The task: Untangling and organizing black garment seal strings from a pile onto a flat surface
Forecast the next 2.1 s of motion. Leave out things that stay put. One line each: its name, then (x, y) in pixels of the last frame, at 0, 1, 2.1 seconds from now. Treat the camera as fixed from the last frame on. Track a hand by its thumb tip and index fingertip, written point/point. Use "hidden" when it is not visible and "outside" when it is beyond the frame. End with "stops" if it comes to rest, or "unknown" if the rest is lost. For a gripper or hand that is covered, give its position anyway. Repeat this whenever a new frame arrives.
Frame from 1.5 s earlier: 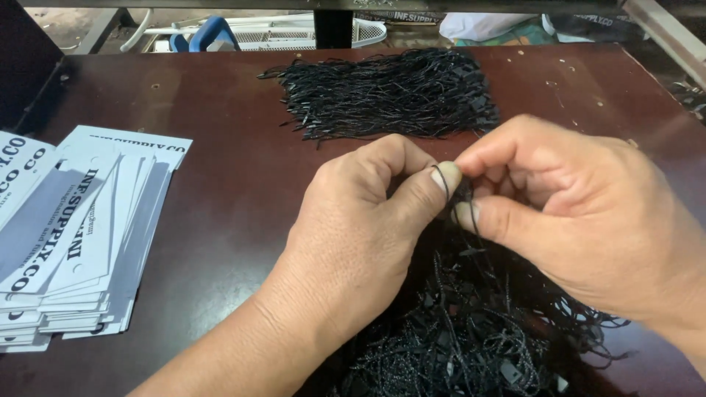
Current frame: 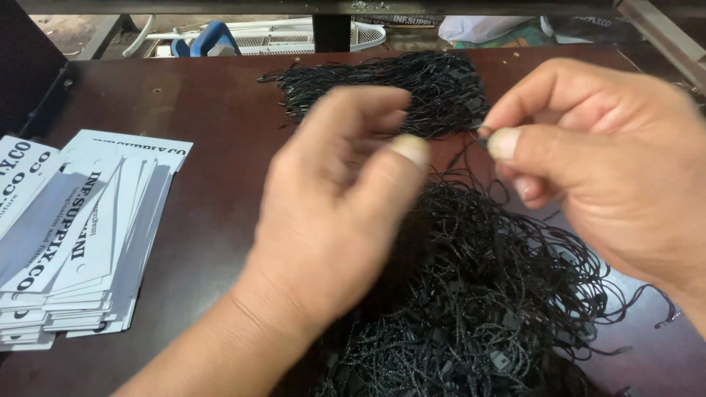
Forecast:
single black seal string: (463, 157) (452, 153) (396, 105)
left hand: (414, 147)/(407, 104) (490, 201)/(470, 128) (293, 101)/(290, 123)
right hand: (487, 143)/(492, 135) (465, 157)/(458, 149) (494, 86)/(493, 91)

